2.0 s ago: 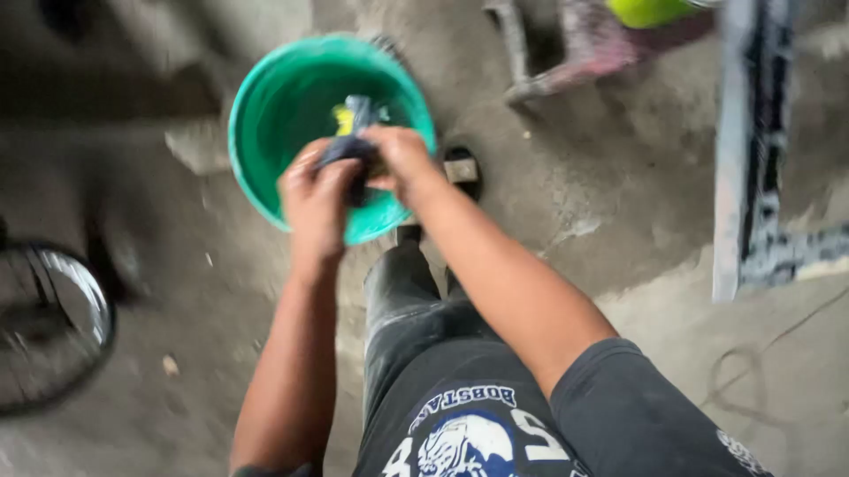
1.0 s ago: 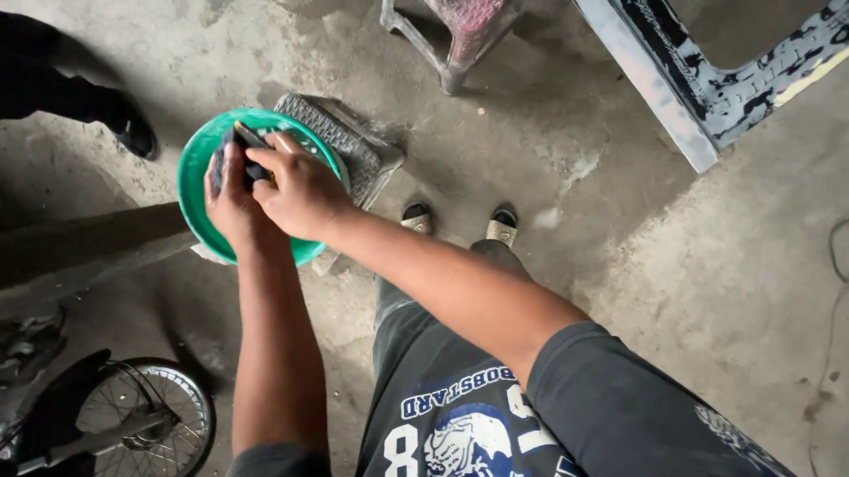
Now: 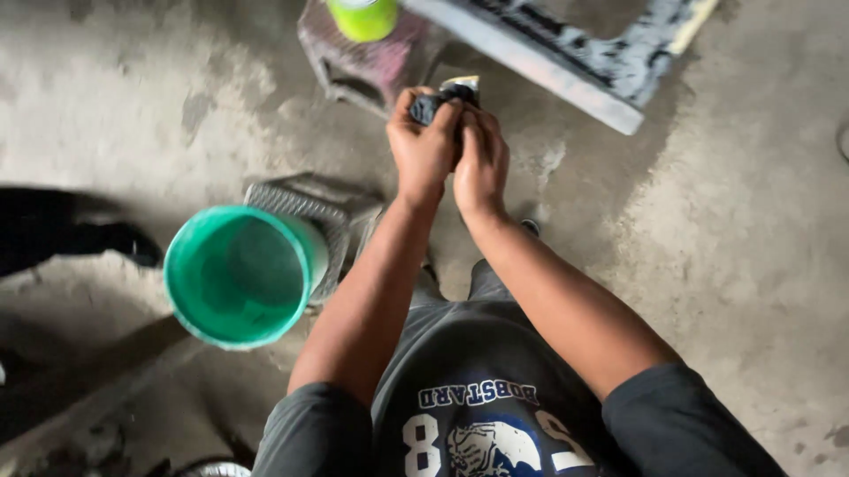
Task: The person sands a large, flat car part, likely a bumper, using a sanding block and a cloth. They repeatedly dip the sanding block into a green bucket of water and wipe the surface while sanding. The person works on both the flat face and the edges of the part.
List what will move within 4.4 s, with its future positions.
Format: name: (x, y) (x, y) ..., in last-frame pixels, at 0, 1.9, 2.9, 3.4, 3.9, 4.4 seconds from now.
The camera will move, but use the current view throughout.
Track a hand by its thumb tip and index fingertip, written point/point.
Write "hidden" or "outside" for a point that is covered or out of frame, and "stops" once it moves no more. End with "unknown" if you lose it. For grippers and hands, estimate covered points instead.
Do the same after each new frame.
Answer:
black and yellow cloth: (430, 109) outside outside outside outside outside
dark sanding block: (462, 93) outside outside outside outside outside
left hand: (452, 102)/(441, 101) outside outside outside outside outside
right hand: (471, 121)/(461, 108) outside outside outside outside outside

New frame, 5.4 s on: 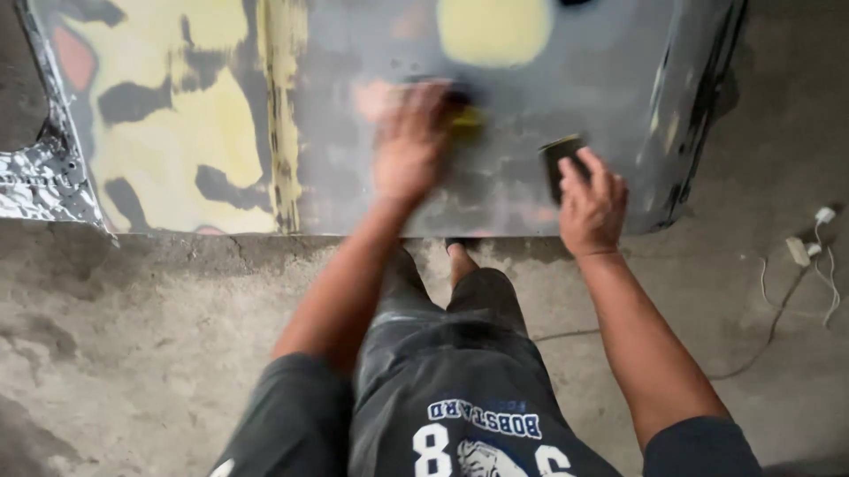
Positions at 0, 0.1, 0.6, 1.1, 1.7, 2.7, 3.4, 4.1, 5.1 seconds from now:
black and yellow cloth: (444, 106) (341, 110) (296, 122) (288, 122) (286, 128) (406, 148) (390, 133) (366, 115) (365, 102)
dark sanding block: (565, 166) (590, 148) (415, 150) (368, 153) (421, 131) (485, 88) (452, 174) (522, 159) (463, 181)
left hand: (440, 136)/(438, 87) (347, 142)/(337, 102) (324, 152)/(296, 116) (328, 154)/(289, 114) (324, 155)/(286, 116) (427, 194)/(408, 150) (409, 159)/(394, 118) (383, 142)/(351, 96) (392, 132)/(360, 90)
right hand: (566, 187)/(562, 164) (584, 161)/(585, 137) (407, 205)/(408, 156) (373, 214)/(367, 160) (421, 181)/(418, 137) (463, 168)/(477, 100) (450, 233)/(450, 178) (512, 220)/(520, 168) (465, 248)/(455, 191)

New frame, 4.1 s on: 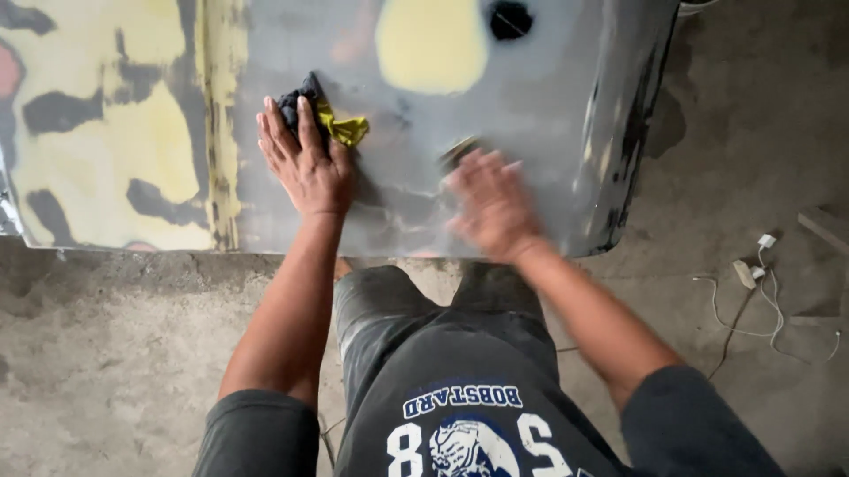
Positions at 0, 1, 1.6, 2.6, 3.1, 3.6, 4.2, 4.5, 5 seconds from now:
black and yellow cloth: (318, 115) (317, 103) (336, 43) (427, 119) (427, 7) (434, 39) (433, 32) (435, 28) (427, 24)
dark sanding block: (464, 160) (411, 180) (448, 162) (512, 43) (498, 164) (503, 122) (500, 162) (517, 62) (498, 151)
left hand: (335, 142)/(303, 97) (343, 132)/(312, 91) (371, 78)/(350, 30) (435, 149)/(435, 121) (444, 42)/outside (445, 71)/(444, 15) (441, 51)/outside (440, 46)/outside (437, 52)/outside
right hand: (458, 217)/(462, 168) (414, 243)/(404, 188) (446, 215)/(445, 169) (509, 70)/(512, 55) (469, 198)/(483, 159) (468, 152)/(480, 118) (464, 196)/(481, 161) (468, 93)/(500, 44) (457, 187)/(474, 144)

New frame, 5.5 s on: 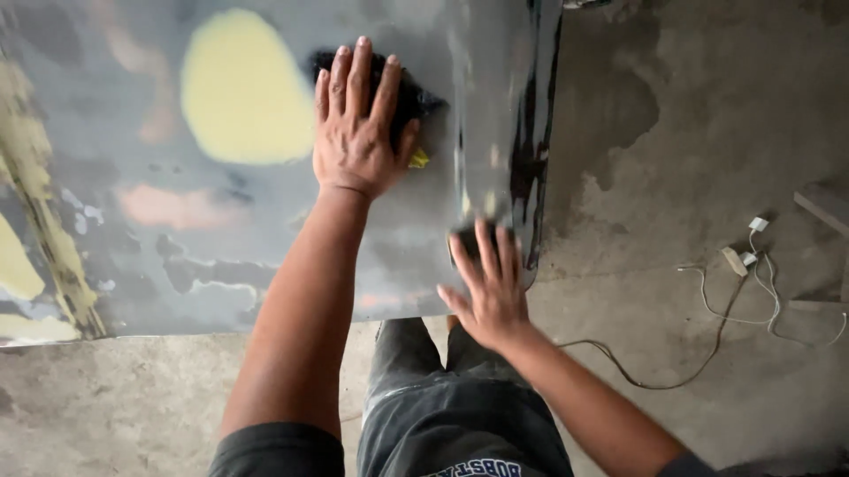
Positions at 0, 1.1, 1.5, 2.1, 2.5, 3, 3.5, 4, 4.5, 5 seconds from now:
dark sanding block: (480, 244) (493, 116) (494, 130) (497, 230) (509, 216) (530, 91) (535, 168) (518, 297) (505, 209) (498, 88)
right hand: (442, 291)/(457, 238) (439, 157)/(467, 96) (440, 169)/(468, 111) (452, 267)/(478, 214) (462, 253)/(488, 201) (482, 133)/(521, 74) (479, 215)/(521, 161) (482, 329)/(505, 283) (450, 253)/(479, 195) (445, 143)/(472, 84)

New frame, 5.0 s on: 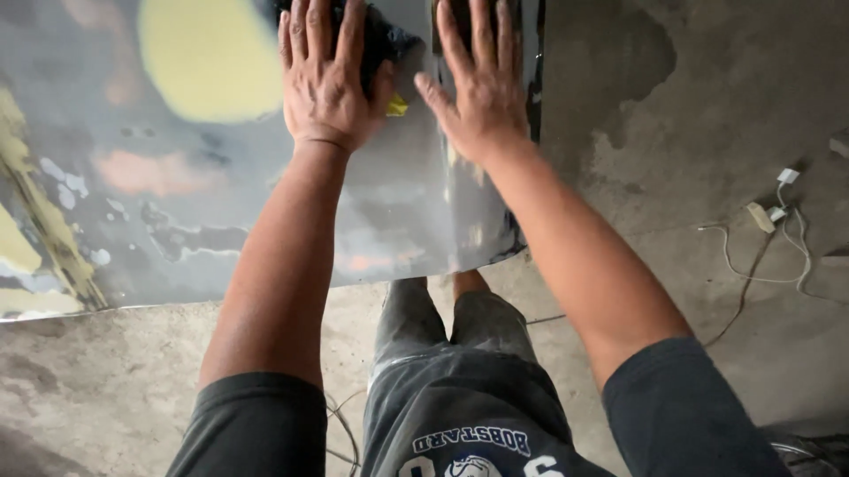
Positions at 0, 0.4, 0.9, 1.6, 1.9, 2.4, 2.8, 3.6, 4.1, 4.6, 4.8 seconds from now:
black and yellow cloth: (371, 48) (372, 49) (370, 40) (368, 46) (364, 26) (380, 15) (384, 5) (378, 5) (379, 6) (363, 98) (357, 132)
dark sanding block: (472, 24) (466, 253) (459, 174) (476, 42) (466, 159) (482, 91) hidden hidden hidden (463, 225) (454, 58)
left hand: (385, 67)/outside (384, 69)/outside (386, 68)/outside (382, 63)/outside (384, 53)/outside (387, 33)/outside (388, 23)/outside stops
right hand: (420, 92)/(443, 21) (433, 294)/(439, 242) (411, 225)/(425, 159) (427, 96)/(447, 27) (426, 207)/(439, 151) (437, 135)/(461, 69) outside (455, 14)/outside (454, 30)/outside (428, 268)/(439, 211) (417, 130)/(427, 58)

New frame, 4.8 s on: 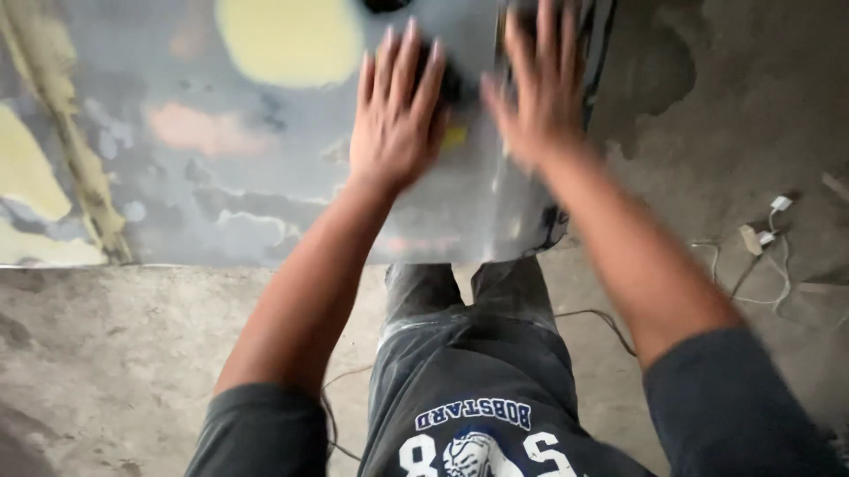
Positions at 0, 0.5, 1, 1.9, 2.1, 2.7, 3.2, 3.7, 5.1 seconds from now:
black and yellow cloth: (435, 90) (253, 113) (251, 89) (251, 104) (263, 102) (248, 96) (169, 99) (169, 114) (166, 119)
dark sanding block: (536, 34) (432, 210) (394, 172) (467, 206) (358, 192) (418, 192) (463, 182) (289, 171) (464, 59)
left hand: (445, 112)/(438, 53) (265, 120)/(212, 73) (249, 98)/(199, 60) (245, 96)/(214, 76) (255, 92)/(223, 74) (248, 88)/(213, 61) (181, 112)/(123, 55) (181, 123)/(119, 73) (186, 131)/(125, 81)
right hand: (484, 100)/(510, 31) (408, 254)/(408, 205) (371, 223)/(372, 164) (446, 260)/(437, 217) (349, 268)/(335, 214) (402, 265)/(386, 215) (427, 235)/(427, 183) (292, 229)/(268, 180) (423, 110)/(449, 54)

